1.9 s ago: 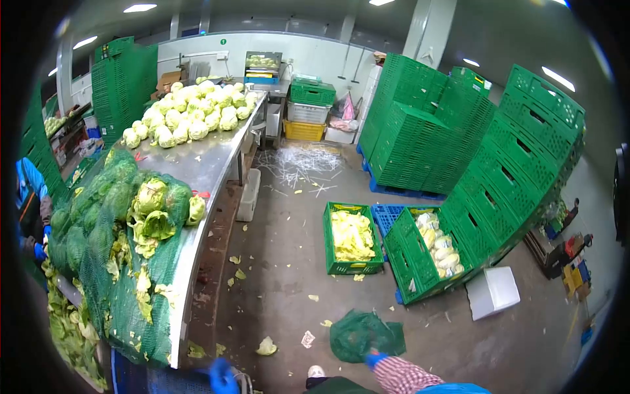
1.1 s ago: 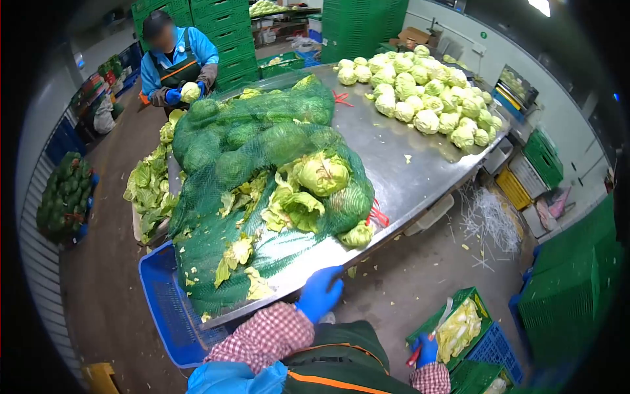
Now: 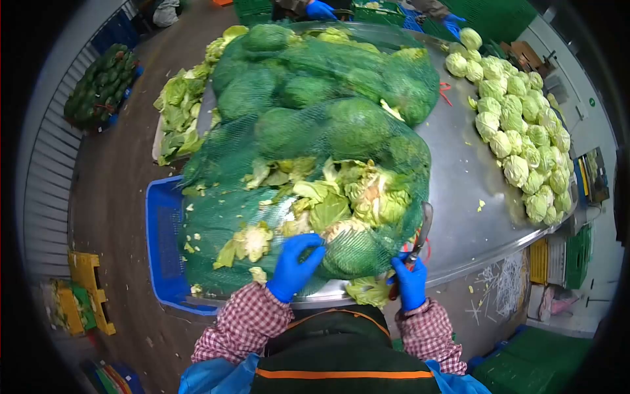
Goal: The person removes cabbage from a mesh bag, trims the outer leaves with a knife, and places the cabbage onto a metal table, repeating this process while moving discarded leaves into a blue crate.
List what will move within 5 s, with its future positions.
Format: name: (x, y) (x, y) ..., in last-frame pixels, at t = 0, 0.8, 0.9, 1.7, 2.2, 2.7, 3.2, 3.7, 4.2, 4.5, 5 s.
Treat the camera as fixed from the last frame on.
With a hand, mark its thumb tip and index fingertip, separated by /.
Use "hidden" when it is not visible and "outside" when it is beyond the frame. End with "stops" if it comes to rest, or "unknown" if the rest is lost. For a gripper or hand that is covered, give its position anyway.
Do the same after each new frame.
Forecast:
curved knife with red handle: (415, 246) (354, 227) (316, 223) (272, 262) (272, 248) (304, 240) (307, 229) (281, 230) (270, 233) (285, 219) (274, 254)
cabbage head: (352, 249) (352, 249) (352, 249) (233, 247) (246, 238) (250, 251) (278, 253) (264, 252) (261, 269) (242, 267) (250, 266)
left hand: (331, 258)/(330, 247) (261, 277)/(257, 265) (259, 268)/(261, 263) (247, 272)/(233, 231) (260, 257)/(237, 221) (246, 272)/(236, 233) (279, 271)/(263, 234) (272, 257)/(253, 230) (219, 269)/(214, 255) (250, 284)/(239, 251) (267, 288)/(238, 257)
right hand: (398, 260)/(401, 256) (342, 252)/(337, 241) (320, 247)/(315, 230) (276, 283)/(274, 254) (275, 267)/(280, 259) (285, 255)/(290, 252) (306, 250)/(307, 238) (293, 249)/(293, 231) (274, 257)/(282, 231) (279, 237)/(286, 214) (287, 274)/(287, 257)

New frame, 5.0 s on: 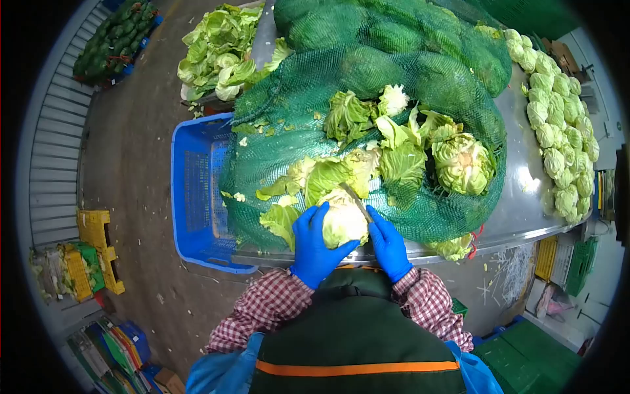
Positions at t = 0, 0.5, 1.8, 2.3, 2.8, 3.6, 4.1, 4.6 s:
curved knife with red handle: (359, 205) (382, 210) (380, 163) (402, 190) (366, 207) (384, 169) (413, 179) (400, 202)
cabbage head: (341, 219) (322, 221) (284, 197) (304, 208) (332, 208) (329, 220) (296, 199) (310, 178)
left hand: (353, 245)/(324, 208) (320, 238)/(294, 203) (284, 240)/(249, 186) (274, 230)/(276, 166) (338, 233)/(311, 187) (320, 264)/(288, 211) (300, 232)/(266, 185) (274, 203)/(298, 171)
right hand: (373, 228)/(374, 209) (374, 230)/(378, 230) (375, 179)/(378, 174) (382, 206)/(380, 190) (366, 228)/(367, 201) (373, 182)/(372, 181) (380, 199)/(386, 179) (345, 235)/(356, 194)

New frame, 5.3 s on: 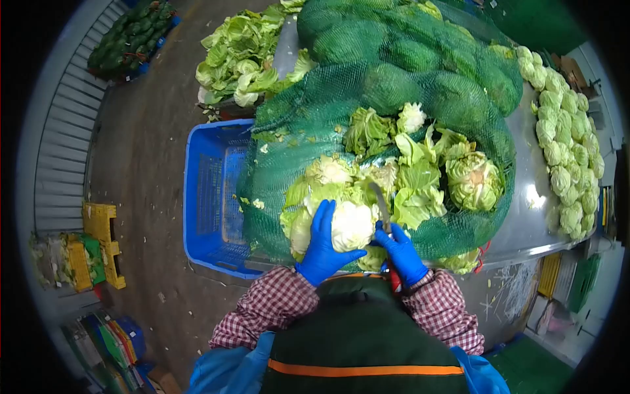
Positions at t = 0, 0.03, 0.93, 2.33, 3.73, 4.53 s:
curved knife with red handle: (385, 222) (390, 220) (390, 210) (392, 234) (395, 182) (414, 190)
cabbage head: (348, 227) (348, 226) (349, 234) (331, 209) (337, 217) (329, 201)
left hand: (361, 251)/(331, 204) (361, 250)/(331, 205) (356, 261)/(328, 216) (312, 242)/(300, 188) (291, 208)/(337, 195) (279, 211)/(317, 184)
right hand: (376, 235)/(377, 224) (380, 234)/(381, 222) (376, 211)/(385, 201) (369, 236)/(374, 199) (376, 218)/(367, 184) (378, 236)/(379, 207)

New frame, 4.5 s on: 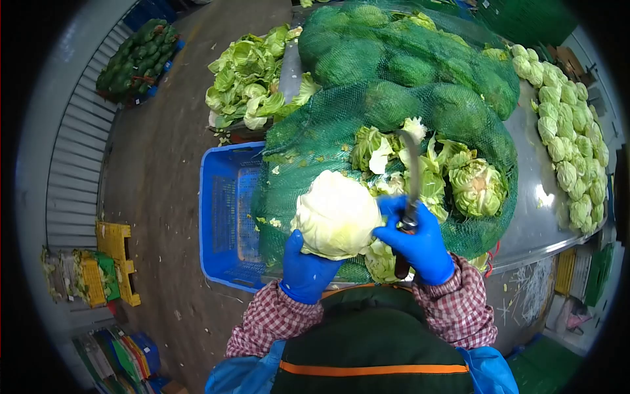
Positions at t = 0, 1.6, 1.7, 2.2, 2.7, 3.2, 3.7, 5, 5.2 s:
curved knife with red handle: (411, 202) (445, 242) (454, 244) (548, 237) (573, 168) (566, 168) (398, 111) (404, 238) (405, 228)
cabbage head: (337, 217) (364, 224) (401, 229) (560, 212) (583, 146) hidden hidden hidden hidden
cabbage head: (390, 104) (390, 104) (390, 104) (390, 104) (390, 104) (390, 104) (368, 163) (375, 221) (376, 211)
green mesh bag of cabbages: (386, 169) (386, 169) (386, 169) (425, 164) (429, 152) (454, 124) (391, 164) stops
left hand: (291, 227)/(325, 202) (364, 219)/(382, 206) (382, 223)/(396, 204) (445, 161)/(442, 130) (426, 97)/(424, 93) (446, 36)/(438, 29) (363, 167)/(336, 147) (387, 244)/(359, 207) (391, 227)/(365, 187)
right hand: (381, 245)/(381, 220) (410, 258)/(424, 212) (425, 263)/(437, 219) (569, 228)/(564, 214) (586, 168)/(580, 159) (571, 156)/(563, 147) (394, 127)/(395, 124) (399, 246)/(407, 243) (400, 238)/(408, 235)

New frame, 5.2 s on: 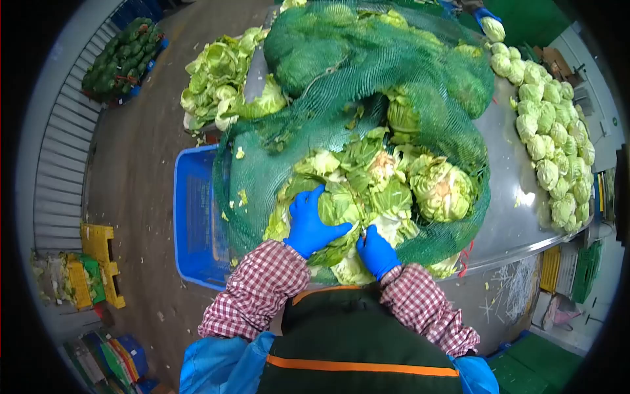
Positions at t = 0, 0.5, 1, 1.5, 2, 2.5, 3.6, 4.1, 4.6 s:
curved knife with red handle: (363, 229) (402, 197) (402, 214) (402, 236) (390, 242) (406, 211) (385, 209) (405, 202) (451, 188)
cabbage head: (335, 212) (346, 220) (354, 223) (364, 239) (357, 233) (361, 233) (354, 239) (343, 214) (314, 229)
left hand: (344, 228)/(317, 188) (321, 249)/(299, 199) (342, 231)/(329, 203) (321, 233)/(317, 203) (318, 240)/(307, 205) (348, 251)/(372, 207) (346, 264)/(345, 218) (345, 256)/(313, 219) (331, 208)/(313, 172)
right hand: (358, 239)/(367, 236) (387, 216)/(387, 202) (377, 231)/(387, 213) (382, 245)/(395, 222) (367, 252)/(384, 221) (397, 242)/(405, 220) (384, 223)/(388, 213) (395, 222)/(395, 191) (422, 205)/(426, 186)

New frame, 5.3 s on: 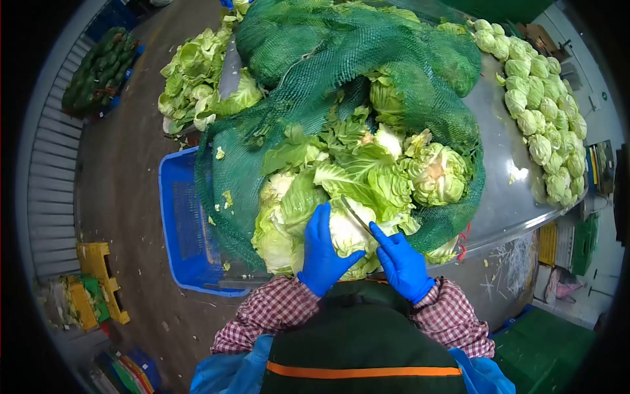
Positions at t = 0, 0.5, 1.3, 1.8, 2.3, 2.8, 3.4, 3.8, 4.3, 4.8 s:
curved knife with red handle: (359, 219) (388, 199) (431, 194) (390, 181) (422, 205) (435, 213) (465, 200) (410, 189) (381, 239) (371, 198)
cabbage head: (349, 229) (358, 239) (285, 195) (315, 192) (363, 204) (372, 210) (314, 195) (344, 207) (341, 221) (342, 222)
left hand: (360, 253)/(325, 208) (361, 256)/(342, 211) (271, 230)/(248, 178) (256, 203)/(300, 179) (291, 202)/(259, 155) (234, 169)/(221, 145) (279, 197)/(329, 186) (300, 233)/(321, 194) (354, 256)/(330, 208) (351, 245)/(323, 203)
right hand: (382, 251)/(379, 223) (387, 209)/(391, 184) (411, 201)/(409, 194) (376, 220)/(375, 156) (403, 221)/(390, 182) (410, 230)/(406, 183) (435, 203)/(424, 190) (393, 190)/(370, 176) (383, 249)/(384, 223) (372, 212)/(371, 190)

